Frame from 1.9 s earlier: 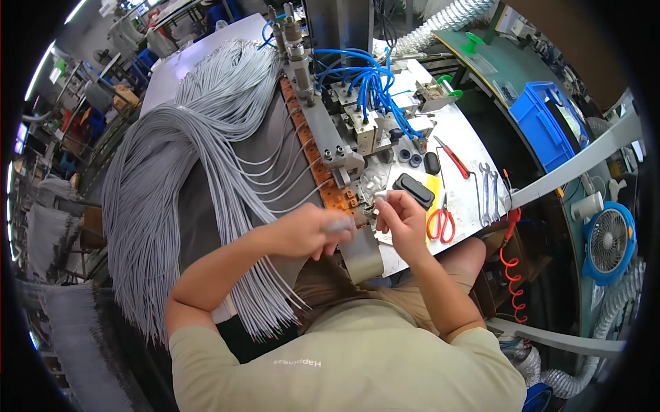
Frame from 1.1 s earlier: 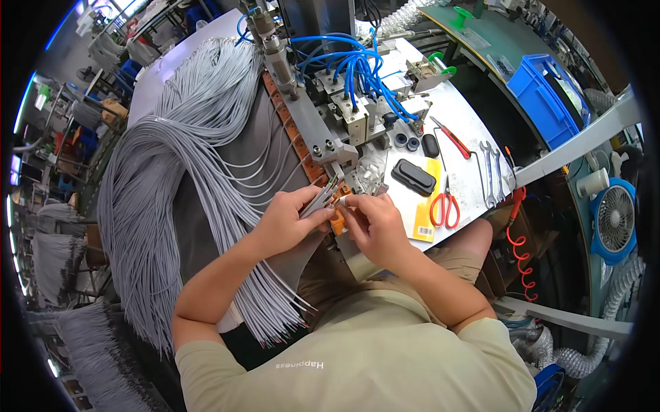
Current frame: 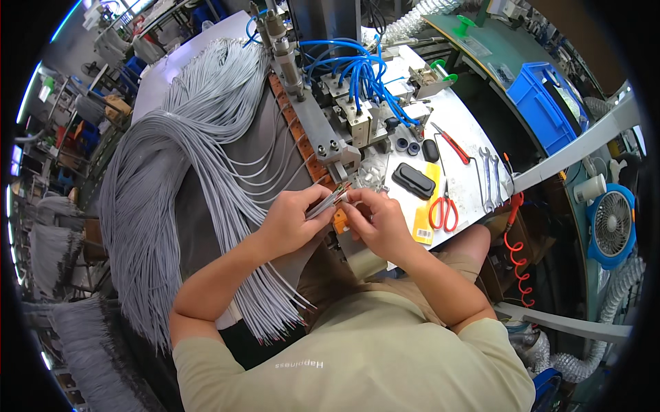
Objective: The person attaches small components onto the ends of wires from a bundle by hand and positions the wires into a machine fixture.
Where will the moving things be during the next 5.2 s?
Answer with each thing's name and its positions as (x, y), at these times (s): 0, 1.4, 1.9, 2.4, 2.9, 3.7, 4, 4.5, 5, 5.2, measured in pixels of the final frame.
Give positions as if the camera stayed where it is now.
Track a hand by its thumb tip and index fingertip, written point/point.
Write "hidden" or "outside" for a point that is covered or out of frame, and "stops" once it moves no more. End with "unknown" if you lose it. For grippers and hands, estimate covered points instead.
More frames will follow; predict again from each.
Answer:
small white connector: hidden hidden hidden hidden hidden hidden (385, 185) (342, 203) (343, 206) hidden
right hand: (343, 205)/(344, 202) (356, 184)/(362, 191) (349, 208)/(355, 202) (343, 214)/(346, 208) (343, 218)/(346, 209) (359, 184)/(362, 190) (367, 188)/(370, 193) (344, 214)/(346, 207) (339, 218)/(344, 214) (344, 222)/(349, 215)

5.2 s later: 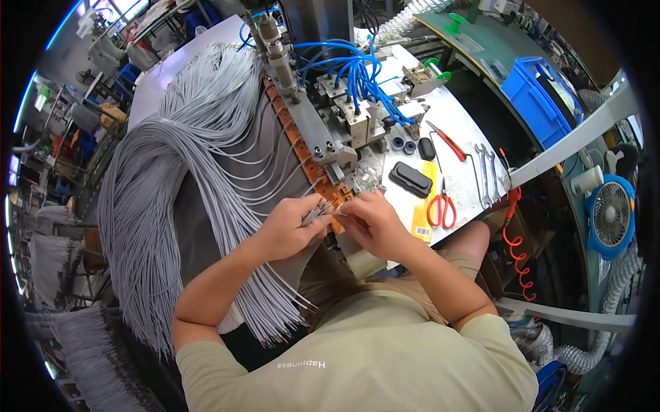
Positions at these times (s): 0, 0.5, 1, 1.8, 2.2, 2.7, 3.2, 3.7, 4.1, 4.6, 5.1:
handful of gray wires: (316, 213) (320, 216) (325, 219) (308, 204) (317, 207) (318, 209) (322, 207) (320, 220) (322, 240) (322, 218) (317, 213)
left hand: (330, 221)/(329, 216) (327, 219)/(327, 211) (330, 226)/(335, 212) (325, 209)/(329, 201) (332, 216)/(333, 208) (329, 215)/(332, 207) (334, 214)/(335, 215) (337, 225)/(339, 206) (327, 258)/(324, 246) (326, 228)/(327, 213) (326, 221)/(332, 203)
right hand: (342, 223)/(347, 216) (358, 187)/(366, 192) (354, 188)/(360, 193) (350, 215)/(353, 211) (345, 214)/(347, 208) (343, 211)/(343, 211) (348, 213)/(358, 209) (362, 177)/(367, 184) (352, 183)/(357, 190) (355, 185)/(361, 189) (379, 212)/(385, 211)

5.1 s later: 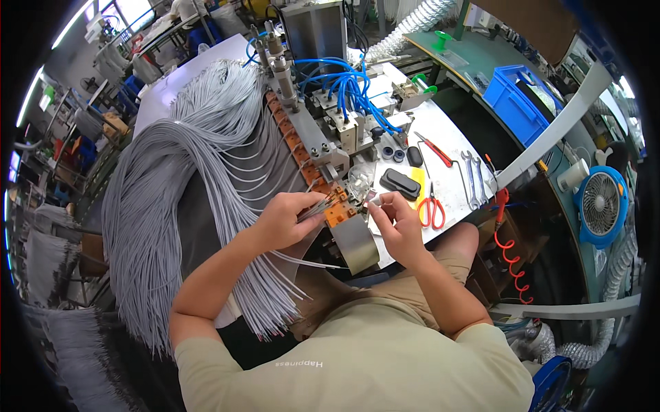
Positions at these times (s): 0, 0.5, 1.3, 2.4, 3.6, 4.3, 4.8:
small white connector: (375, 200) (367, 200) (338, 206) hidden hidden hidden hidden
right hand: (370, 209)/(376, 209) (362, 209)/(366, 207) (341, 218)/(343, 210) (351, 193)/(359, 196) (341, 219)/(341, 208) (333, 215)/(332, 206) (332, 214)/(337, 212)

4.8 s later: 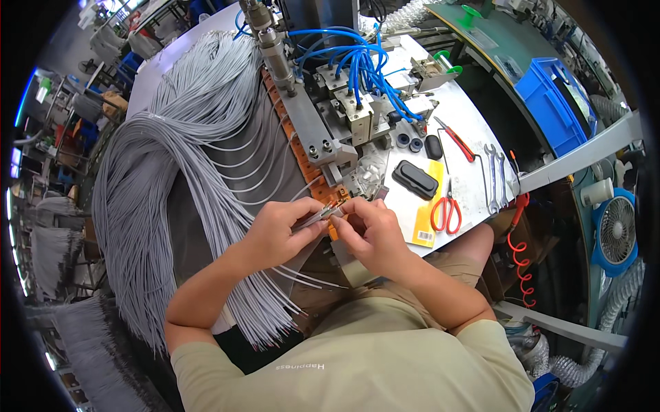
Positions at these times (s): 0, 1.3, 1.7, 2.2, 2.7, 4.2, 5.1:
handful of gray wires: (315, 217) (310, 212) (300, 194) (325, 252) (315, 212) (318, 224) (313, 217)
left hand: (324, 224)/(326, 214) (319, 218)/(322, 202) (293, 202)/(297, 186) (328, 266)/(343, 255) (322, 220)/(326, 212) (324, 226)/(331, 209) (322, 223)/(322, 213)
right hand: (335, 221)/(341, 218) (359, 184)/(363, 190) (346, 167)/(355, 174) (354, 198)/(361, 203) (340, 216)/(343, 209) (354, 188)/(359, 195) (338, 226)/(340, 214)

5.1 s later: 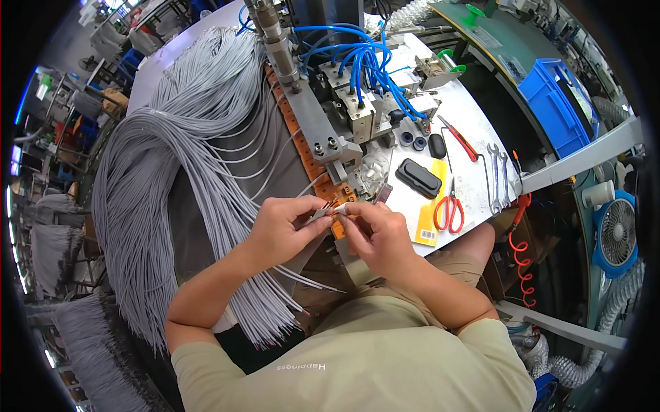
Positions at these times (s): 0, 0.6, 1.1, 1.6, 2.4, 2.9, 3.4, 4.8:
left hand: (325, 222)/(325, 211) (326, 226)/(330, 219) (326, 234)/(332, 221) (324, 216)/(327, 200) (316, 209)/(319, 195) (326, 214)/(325, 206) (322, 215)/(321, 208) (325, 222)/(329, 205)
right hand: (341, 225)/(343, 213) (347, 224)/(348, 218) (357, 189)/(365, 194) (380, 178)/(383, 184) (356, 180)/(370, 184) (341, 215)/(341, 206) (338, 215)/(340, 208) (365, 182)/(371, 187)

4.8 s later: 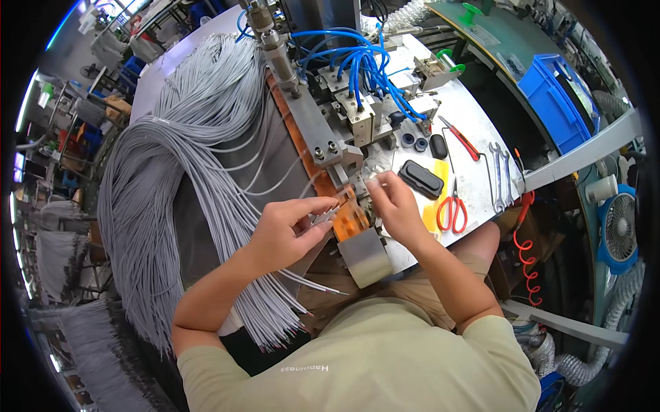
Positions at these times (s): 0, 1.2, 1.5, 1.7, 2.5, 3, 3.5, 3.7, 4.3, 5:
handful of gray wires: (321, 218) (319, 215) (318, 217) (317, 216) (314, 219) (311, 214) (318, 240) (323, 269) (321, 219) (323, 217)
small white connector: hidden hidden hidden hidden hidden hidden hidden hidden (388, 183) (345, 210)
left hand: (327, 225)/(330, 208) (325, 221)/(324, 210) (324, 222)/(325, 210) (323, 223)/(324, 211) (323, 223)/(325, 223) (323, 219)/(326, 221) (329, 248)/(337, 234) (324, 272)/(333, 267) (325, 222)/(331, 208) (329, 222)/(331, 213)
right hand: (366, 184)/(372, 189) (342, 221)/(341, 213) (341, 219)/(339, 213) (341, 219)/(339, 213) (334, 217)/(343, 210) (335, 219)/(341, 215) (363, 189)/(370, 194) (356, 188)/(364, 193) (369, 187)/(373, 191) (348, 226)/(347, 215)

